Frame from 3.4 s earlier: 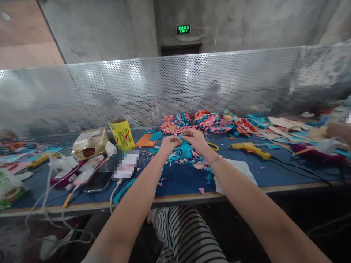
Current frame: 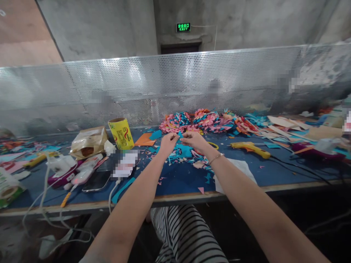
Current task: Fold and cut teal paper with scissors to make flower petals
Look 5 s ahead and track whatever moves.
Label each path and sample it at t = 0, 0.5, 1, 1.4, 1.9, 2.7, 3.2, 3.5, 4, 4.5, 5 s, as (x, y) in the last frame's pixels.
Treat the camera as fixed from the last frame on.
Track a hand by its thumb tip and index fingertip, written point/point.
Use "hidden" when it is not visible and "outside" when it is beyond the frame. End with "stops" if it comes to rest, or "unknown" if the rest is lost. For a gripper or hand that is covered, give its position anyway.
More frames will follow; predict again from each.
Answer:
teal paper piece: (179, 136) (171, 135) (174, 138) (173, 137) (172, 137) (169, 137) (168, 133) stops
red-handled scissors: hidden hidden hidden (195, 145) (194, 145) (191, 144) (186, 142) stops
left hand: (179, 137)/(179, 140) (176, 133)/(176, 137) (178, 137)/(172, 138) (177, 138)/(171, 137) (178, 138)/(171, 137) (175, 135)/(170, 138) (175, 132)/(170, 136) stops
right hand: (180, 140)/(182, 139) (186, 134)/(187, 133) unknown

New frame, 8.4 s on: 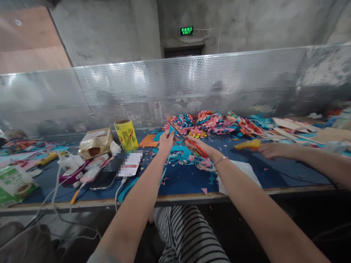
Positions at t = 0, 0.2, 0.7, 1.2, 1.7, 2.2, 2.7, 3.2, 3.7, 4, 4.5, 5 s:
teal paper piece: (171, 131) (171, 131) (171, 130) (171, 130) (170, 131) (170, 131) (170, 132) (177, 134) (183, 137) stops
left hand: (176, 130)/(175, 138) (175, 130)/(174, 137) (175, 129)/(173, 137) (175, 130)/(174, 136) (175, 129)/(173, 135) (175, 130)/(173, 135) (172, 131)/(171, 133) (179, 134)/(176, 135) (182, 138)/(179, 139) (185, 136)/(183, 140) (182, 141)/(181, 137) (183, 142)/(181, 137)
right hand: (184, 143)/(185, 144) (184, 143)/(186, 143) (182, 142)/(188, 146) (185, 141)/(186, 143) (184, 144)/(188, 145) (183, 143)/(189, 147) (191, 141)/(193, 140) (193, 137)/(195, 135) (187, 138)/(186, 140) (184, 140)/(189, 142) (187, 139)/(186, 137) (186, 139)/(186, 137)

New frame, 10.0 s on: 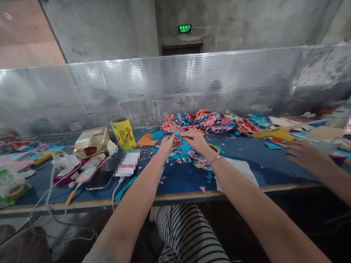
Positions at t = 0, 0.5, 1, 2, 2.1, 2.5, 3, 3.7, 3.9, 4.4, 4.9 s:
left hand: (177, 132)/(178, 138) (178, 131)/(174, 137) (180, 133)/(175, 139) (182, 137)/(177, 138) (183, 137)/(177, 138) (183, 137)/(178, 138) (181, 135)/(177, 136) (181, 135)/(177, 135) (183, 137)/(178, 135) (182, 138)/(177, 135) (180, 139)/(180, 134)
right hand: (183, 138)/(178, 136) (182, 140)/(175, 138) (184, 137)/(183, 137) (184, 136)/(184, 138) (184, 136)/(185, 138) (181, 138)/(184, 138) (180, 139)/(184, 138) (182, 140)/(184, 140) (182, 139)/(185, 137) (182, 140)/(180, 133) (182, 139)/(180, 134)

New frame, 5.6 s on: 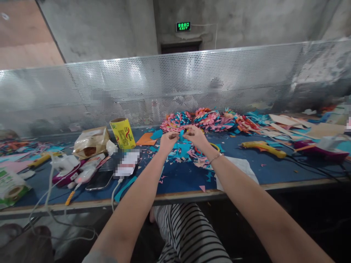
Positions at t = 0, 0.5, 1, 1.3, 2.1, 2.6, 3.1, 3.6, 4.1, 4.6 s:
right hand: (183, 136)/(183, 128) (183, 138)/(182, 132) (184, 137)/(183, 132) stops

